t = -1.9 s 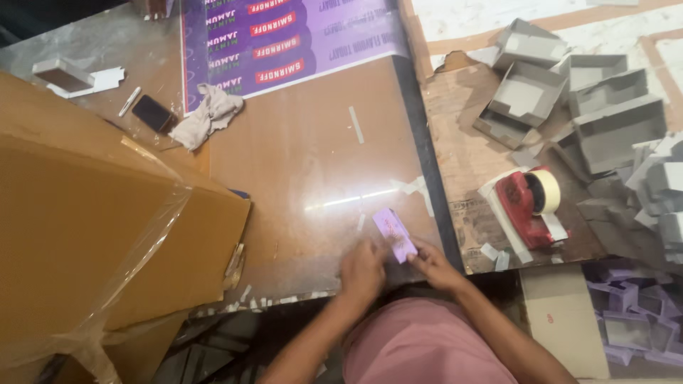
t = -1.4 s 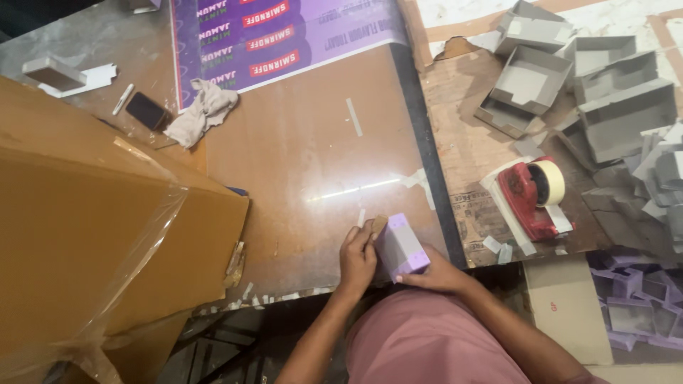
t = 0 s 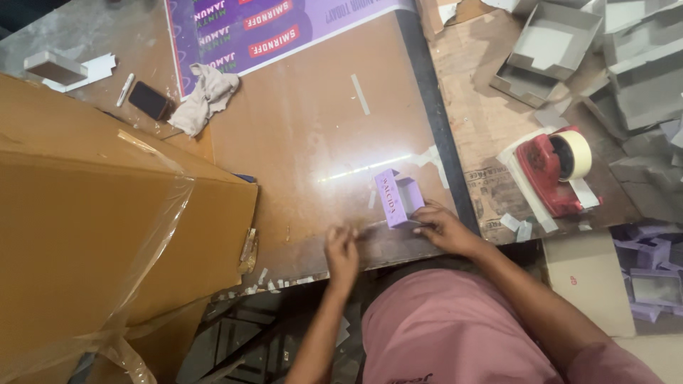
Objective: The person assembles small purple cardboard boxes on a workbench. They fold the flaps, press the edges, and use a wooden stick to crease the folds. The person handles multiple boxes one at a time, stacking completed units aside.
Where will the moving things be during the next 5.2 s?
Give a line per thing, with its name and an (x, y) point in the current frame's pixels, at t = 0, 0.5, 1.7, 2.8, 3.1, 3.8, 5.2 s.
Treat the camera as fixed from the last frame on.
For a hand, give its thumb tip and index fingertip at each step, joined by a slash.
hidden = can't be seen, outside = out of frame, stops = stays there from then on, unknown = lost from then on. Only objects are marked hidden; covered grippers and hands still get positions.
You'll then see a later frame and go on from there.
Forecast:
small purple cardboard box: (399, 198) (415, 232) (439, 265) (422, 273) (415, 267) (414, 264) (423, 261)
flat wooden stick: (365, 229) (337, 204) stops
left hand: (353, 239)/(357, 228) (406, 235)/(407, 191) (433, 272)/(429, 227) (420, 287)/(411, 241) (420, 281)/(409, 239) (416, 281)/(408, 237) (417, 307)/(408, 317)
right hand: (418, 232)/(414, 225) (443, 227)/(418, 222) (452, 253)/(438, 245) (448, 282)/(413, 253) (420, 279)/(409, 250) (412, 285)/(409, 242) (520, 241)/(462, 221)

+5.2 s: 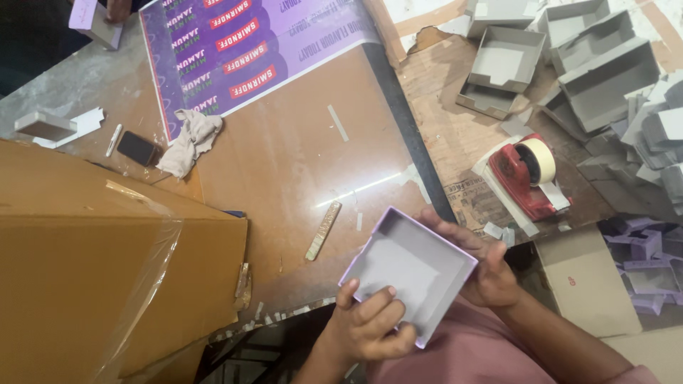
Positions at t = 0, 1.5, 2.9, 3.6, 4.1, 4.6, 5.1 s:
small purple cardboard box: (409, 275) (406, 269) (441, 286) (417, 279) (400, 254) (459, 264) (648, 308)
left hand: (409, 322)/(401, 333) (411, 323)/(410, 310) (415, 285)/(438, 308) (429, 326)/(426, 316) (402, 308)/(401, 307) (441, 303)/(441, 298) (377, 241)/(366, 218)
right hand: (498, 245)/(442, 231) (479, 254)/(442, 215) (461, 238)/(435, 239) (446, 253)/(428, 240) (475, 264)/(455, 234) (504, 270)/(493, 253) outside/(670, 331)

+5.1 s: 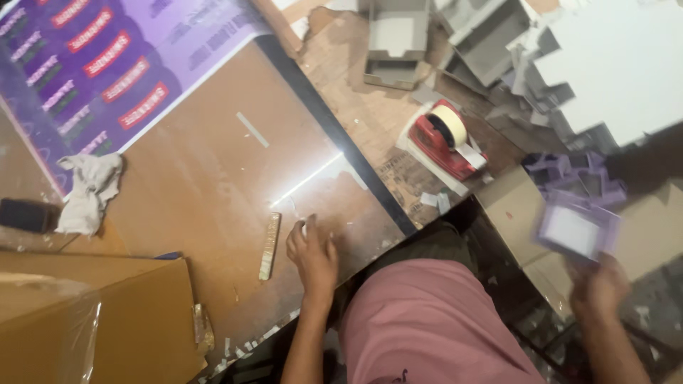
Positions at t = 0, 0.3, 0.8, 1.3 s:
small purple cardboard box: (576, 228) (614, 213) hidden hidden
flat wooden stick: (270, 246) (282, 230) (285, 246) (284, 309)
small purple cardboard box: hidden hidden (199, 162) (258, 228)
left hand: (330, 235)/(313, 216) (312, 234)/(281, 225) (293, 249)/(286, 251) (306, 307)/(294, 304)
right hand: (607, 247)/(597, 243) (502, 236)/(489, 235) (335, 234)/(324, 212) (274, 249)/(267, 243)

